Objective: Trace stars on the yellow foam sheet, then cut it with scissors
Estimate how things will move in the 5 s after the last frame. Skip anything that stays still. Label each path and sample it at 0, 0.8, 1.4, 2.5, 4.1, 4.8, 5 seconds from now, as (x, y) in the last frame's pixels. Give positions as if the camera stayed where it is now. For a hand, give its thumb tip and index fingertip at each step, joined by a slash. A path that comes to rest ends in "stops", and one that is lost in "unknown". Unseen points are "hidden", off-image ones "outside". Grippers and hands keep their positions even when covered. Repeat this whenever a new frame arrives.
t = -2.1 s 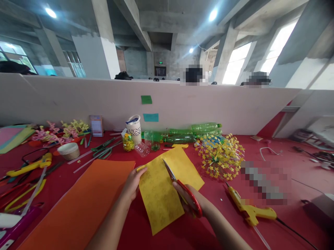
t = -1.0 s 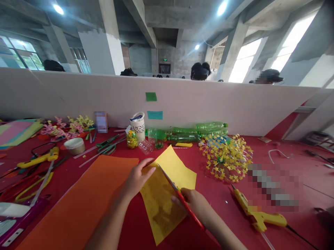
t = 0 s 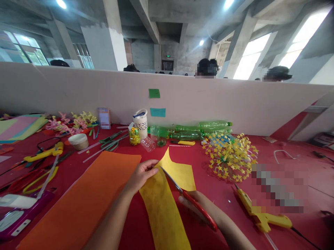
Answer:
red-handled scissors: (185, 194) (182, 194) (182, 195) (192, 179) (211, 170) (217, 172) (213, 173)
yellow foam sheet with traced stars: (165, 190) (165, 191) (165, 191) (168, 197) (183, 197) (175, 162) (170, 164)
right hand: (180, 197)/(189, 211) (178, 198)/(183, 211) (176, 197)/(181, 211) (189, 183)/(195, 186) (200, 174)/(202, 182) (200, 172)/(203, 175) (197, 173)/(202, 174)

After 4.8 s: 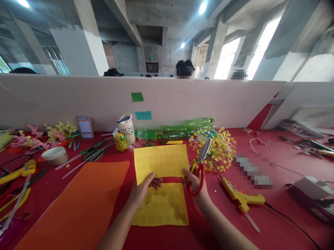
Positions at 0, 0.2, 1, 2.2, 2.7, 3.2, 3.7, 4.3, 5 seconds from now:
red-handled scissors: (199, 167) (196, 168) (176, 185) (172, 187) (172, 186) (173, 186) stops
yellow foam sheet with traced stars: (161, 162) (157, 166) (121, 167) (123, 168) (123, 168) (124, 168) (124, 169) (128, 169) (133, 169)
left hand: (156, 174)/(162, 182) (162, 179)/(168, 189) (139, 165)/(148, 171) (143, 167)/(146, 165) (143, 167)/(147, 164) (143, 167)/(148, 165) (143, 167)/(148, 165) (147, 169)/(154, 169) (150, 171)/(158, 171)
right hand: (185, 169)/(188, 171) (182, 170)/(187, 170) (171, 193)/(180, 195) (167, 195)/(174, 199) (168, 191)/(173, 198) (169, 187)/(173, 198) (168, 187)/(174, 197) (170, 186)/(174, 197) (170, 183)/(174, 195)

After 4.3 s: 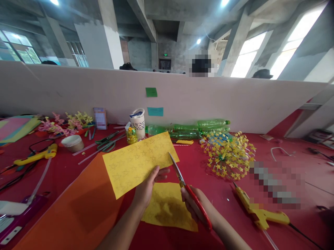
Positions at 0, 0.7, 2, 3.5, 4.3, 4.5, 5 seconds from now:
red-handled scissors: (186, 187) (187, 186) (188, 184) (191, 182) (191, 179) (190, 177) (192, 173)
yellow foam sheet with traced stars: (140, 164) (145, 164) (148, 166) (154, 168) (161, 168) stops
left hand: (159, 167)/(165, 167) (161, 169)/(169, 170) (163, 171)/(170, 173) (167, 174)/(173, 180) (172, 176)/(177, 180) (171, 176)/(176, 180) (174, 177)/(178, 182)
right hand: (182, 188)/(185, 199) (182, 185)/(185, 198) (184, 184)/(187, 197) (187, 181)/(187, 195) (186, 175)/(186, 189) (186, 173)/(187, 188) (183, 178)/(187, 182)

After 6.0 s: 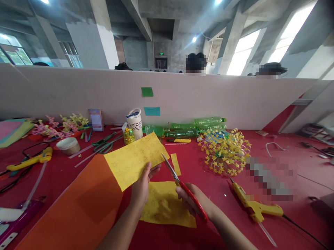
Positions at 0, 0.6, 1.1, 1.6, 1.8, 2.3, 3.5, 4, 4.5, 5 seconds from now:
yellow foam sheet with traced stars: (136, 160) (136, 162) (136, 162) (138, 161) (139, 162) (139, 161) (145, 163) (146, 162) (149, 163) (152, 164)
left hand: (151, 163)/(154, 163) (152, 164)/(155, 161) (151, 164)/(157, 163) (153, 163)/(158, 162) (154, 164)/(160, 165) (153, 164)/(158, 164) (156, 167)/(164, 169) (156, 167)/(163, 170) unknown
right hand: (177, 188)/(182, 198) (176, 186)/(178, 198) (177, 183)/(179, 197) (177, 185)/(181, 197) (177, 184)/(181, 196) (179, 184)/(183, 197) (178, 184)/(180, 196) (179, 182)/(182, 196) stops

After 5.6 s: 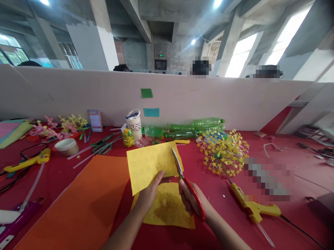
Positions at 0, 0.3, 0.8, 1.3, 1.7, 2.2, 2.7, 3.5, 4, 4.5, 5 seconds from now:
red-handled scissors: (184, 180) (185, 179) (185, 177) (185, 175) (191, 168) (187, 180) (180, 185) (180, 183) stops
yellow foam sheet with traced stars: (153, 166) (154, 166) (156, 167) (158, 166) (162, 167) (138, 157) (139, 158) (141, 158) (141, 158) (147, 160) (147, 159)
left hand: (161, 173)/(163, 178) (161, 173)/(164, 177) (166, 174)/(171, 178) (165, 174)/(168, 176) (168, 177)/(173, 184) (149, 163)/(152, 163) (151, 164)/(154, 162) (153, 165)/(158, 163) (152, 165)/(158, 163) (156, 167)/(163, 167) (156, 166)/(163, 166)
right hand: (180, 179)/(181, 193) (181, 179)/(182, 193) (182, 176)/(183, 190) (182, 174)/(183, 189) (184, 176)/(187, 179) (183, 186)/(191, 190) (175, 190)/(182, 198) (177, 184)/(180, 196) stops

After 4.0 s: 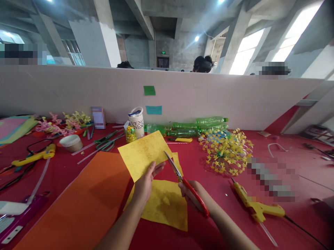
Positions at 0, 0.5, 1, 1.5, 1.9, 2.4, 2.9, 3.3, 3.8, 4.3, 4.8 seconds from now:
red-handled scissors: (183, 181) (184, 180) (184, 180) (185, 179) (185, 179) (187, 178) (189, 177) stops
yellow foam sheet with traced stars: (144, 156) (150, 157) (150, 157) (154, 158) (155, 159) (157, 160) (158, 160) (157, 159) (161, 161) (163, 162) (165, 163)
left hand: (155, 162)/(161, 161) (160, 164)/(166, 165) (159, 164)/(165, 164) (162, 167)/(169, 168) (163, 167)/(170, 169) (164, 168)/(172, 172) (165, 168)/(172, 173) (164, 168)/(169, 173) (166, 170)/(172, 176) (168, 172)/(175, 176) (170, 172)/(177, 178)
right hand: (179, 182)/(185, 195) (181, 180)/(183, 193) (179, 180)/(185, 193) (181, 179)/(184, 191) (181, 178)/(183, 193) (183, 178)/(186, 190) (184, 178)/(189, 189) (186, 178)/(190, 191) (186, 177)/(185, 189) (185, 175)/(185, 189) (185, 173)/(185, 187)

